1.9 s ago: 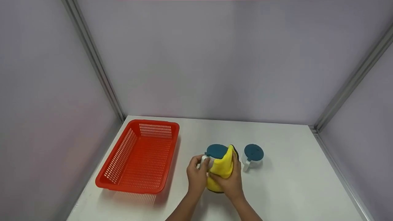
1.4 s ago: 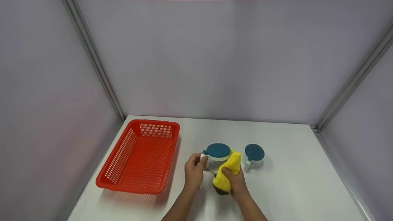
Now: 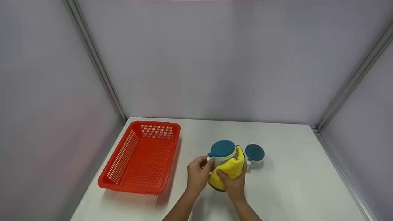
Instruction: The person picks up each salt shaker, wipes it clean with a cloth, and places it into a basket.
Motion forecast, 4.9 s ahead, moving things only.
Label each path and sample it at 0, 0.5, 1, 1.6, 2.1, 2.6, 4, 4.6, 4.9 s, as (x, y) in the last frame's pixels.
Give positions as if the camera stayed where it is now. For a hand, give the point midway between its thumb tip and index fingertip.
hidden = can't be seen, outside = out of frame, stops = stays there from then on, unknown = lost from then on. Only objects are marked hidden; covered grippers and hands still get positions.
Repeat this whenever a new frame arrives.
yellow and grey cloth: (228, 169) (233, 170) (229, 174) (233, 170) (233, 173) (236, 175) (228, 168) stops

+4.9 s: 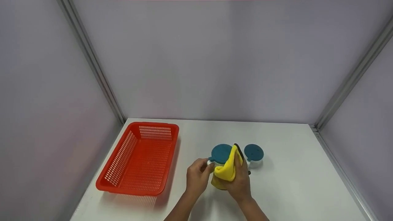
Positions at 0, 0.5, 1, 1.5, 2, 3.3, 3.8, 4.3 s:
glass shaker with teal lid: (221, 158) (220, 161) (222, 166) (221, 167) (219, 163) (218, 162) (219, 165) (221, 162)
yellow and grey cloth: (227, 169) (231, 167) (236, 171) (235, 170) (231, 169) (229, 169) (233, 171) (236, 170)
right hand: (226, 164) (228, 160) (232, 166) (231, 166) (226, 163) (226, 161) (229, 166) (234, 158)

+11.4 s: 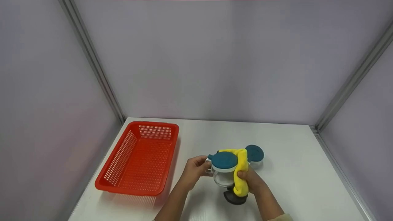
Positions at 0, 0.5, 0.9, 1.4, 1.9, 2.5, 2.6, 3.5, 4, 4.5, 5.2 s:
glass shaker with teal lid: (223, 168) (224, 170) (223, 169) (224, 170) (224, 171) (220, 167) (220, 165) (220, 159) stops
yellow and grey cloth: (239, 175) (240, 176) (239, 175) (240, 177) (241, 178) (236, 173) (234, 172) (227, 168) stops
right hand: (233, 168) (233, 168) (231, 167) (232, 170) (232, 171) (230, 168) (229, 168) (224, 160) stops

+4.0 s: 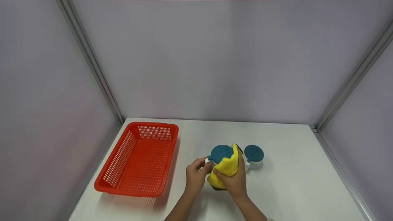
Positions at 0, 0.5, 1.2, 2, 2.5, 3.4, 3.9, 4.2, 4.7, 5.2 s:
glass shaker with teal lid: (220, 158) (221, 157) (221, 158) (220, 161) (220, 163) (220, 165) stops
yellow and grey cloth: (225, 168) (225, 168) (225, 170) (228, 170) (231, 172) stops
right hand: (225, 159) (225, 160) (225, 161) (227, 162) (228, 163) (228, 166) (229, 166) (229, 166) (230, 167) (227, 166)

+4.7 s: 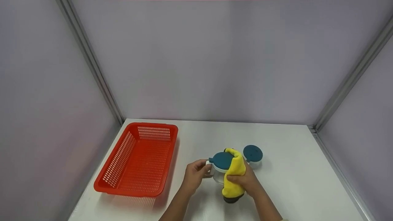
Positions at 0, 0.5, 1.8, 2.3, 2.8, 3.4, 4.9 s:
yellow and grey cloth: (235, 174) (232, 173) (227, 171) (224, 172) (219, 171) (217, 172) (222, 168)
right hand: (230, 167) (226, 166) (221, 166) (217, 167) (214, 167) (211, 168) (217, 161)

